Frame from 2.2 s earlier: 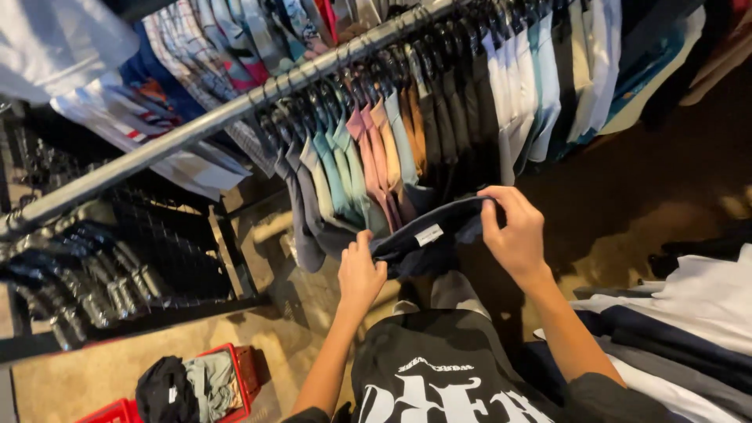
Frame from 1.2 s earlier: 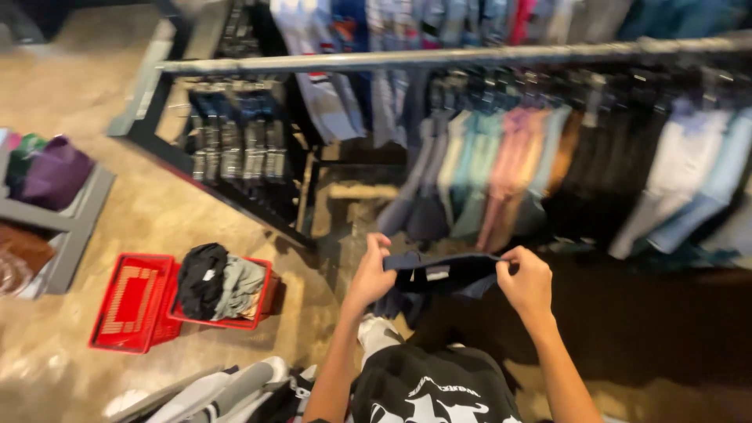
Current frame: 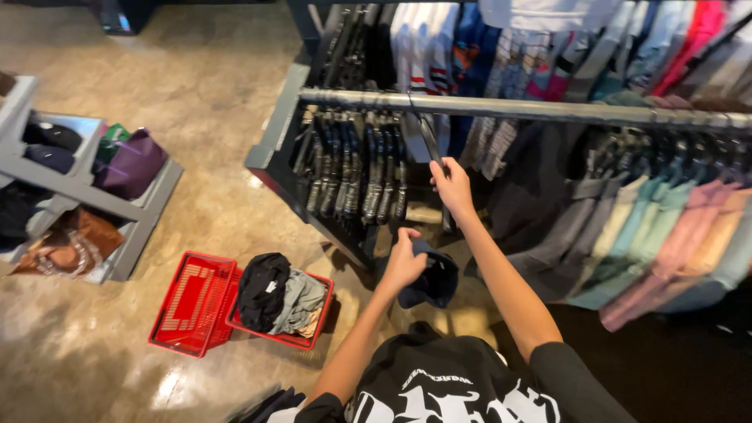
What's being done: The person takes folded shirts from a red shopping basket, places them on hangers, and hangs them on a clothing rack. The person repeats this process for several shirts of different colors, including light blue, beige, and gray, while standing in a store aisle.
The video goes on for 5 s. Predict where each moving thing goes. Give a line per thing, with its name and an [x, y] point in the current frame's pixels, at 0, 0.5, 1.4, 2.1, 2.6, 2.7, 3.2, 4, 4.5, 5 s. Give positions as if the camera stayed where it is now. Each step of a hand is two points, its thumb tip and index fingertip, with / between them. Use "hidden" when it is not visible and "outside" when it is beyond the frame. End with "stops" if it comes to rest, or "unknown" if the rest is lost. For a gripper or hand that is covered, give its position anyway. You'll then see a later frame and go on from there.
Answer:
navy polo shirt: [430, 280] [447, 266] [449, 234] [445, 278] [455, 278] [457, 279] [489, 280] [473, 231] [478, 223] [480, 212]
black plastic hanger: [431, 147] [541, 256] [515, 284] [525, 245] [504, 235] [498, 237] [489, 246] [487, 175] [519, 165] [519, 165]
left hand: [421, 253]/[414, 234] [439, 219]/[426, 204] [531, 292]/[537, 246] [451, 250]/[460, 229] [445, 255]/[434, 232] [437, 256]/[426, 233] [466, 254]/[479, 239] [476, 184]/[475, 162] [471, 203]/[478, 195] [461, 202]/[472, 194]
right hand: [432, 164]/[434, 169] [586, 303]/[569, 322] [514, 269]/[497, 270] [526, 238]/[529, 226] [517, 245]/[523, 221] [520, 249]/[526, 223] [534, 254]/[529, 239] [503, 242]/[520, 243] [504, 196]/[515, 208] [475, 167]/[508, 162]

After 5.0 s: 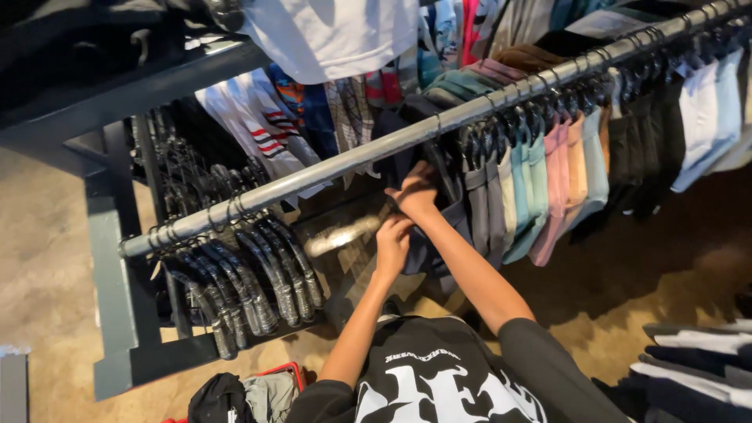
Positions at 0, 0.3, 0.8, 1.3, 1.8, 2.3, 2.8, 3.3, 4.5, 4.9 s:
navy polo shirt: [425, 229] [424, 235] [425, 236] [426, 241] [429, 247] [426, 245] [426, 246] [434, 238] [441, 235] [450, 238]
black plastic hanger: [439, 167] [439, 167] [439, 167] [439, 167] [439, 167] [439, 167] [439, 167] [439, 167] [445, 159] [467, 159]
left hand: [405, 233]/[412, 220] [402, 231]/[410, 217] [408, 219]/[407, 210] [410, 221]/[410, 212] [411, 219]/[410, 208] [415, 206]/[413, 195] [419, 215]/[408, 192] [415, 198]/[407, 183] [447, 176]/[433, 146] [468, 179]/[455, 151]
right hand: [393, 186]/[420, 167] [410, 191]/[416, 183] [415, 209]/[423, 203] [420, 213]/[421, 199] [417, 222]/[417, 203] [424, 211]/[427, 203] [427, 203]/[432, 204] [460, 176]/[462, 175] [467, 163]/[461, 157] [509, 189]/[499, 187]

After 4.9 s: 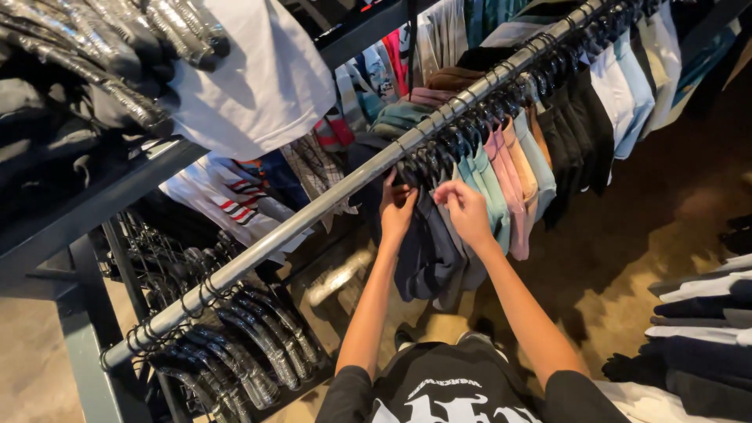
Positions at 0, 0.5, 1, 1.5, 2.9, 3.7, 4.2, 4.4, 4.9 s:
left hand: [415, 192]/[396, 170] [527, 244]/[529, 236] [678, 260]/[685, 259] outside outside outside outside outside outside
right hand: [448, 191]/[439, 192] [532, 248]/[526, 246] [694, 273]/[684, 268] outside outside outside outside outside outside

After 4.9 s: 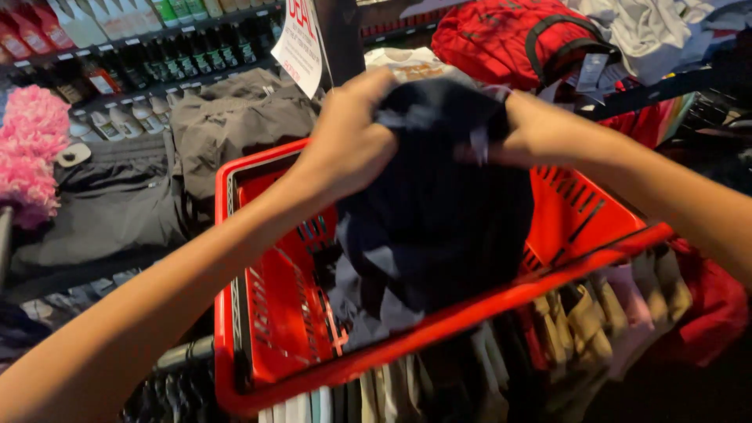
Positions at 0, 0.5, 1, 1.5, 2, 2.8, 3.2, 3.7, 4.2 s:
navy polo shirt with paper tag: [429, 211] outside outside outside outside outside outside outside outside
left hand: [400, 117]/[410, 87] outside outside outside outside outside/[195, 403] outside outside outside
right hand: [471, 159]/[459, 132] outside outside outside outside [337, 413]/[331, 396] outside outside outside

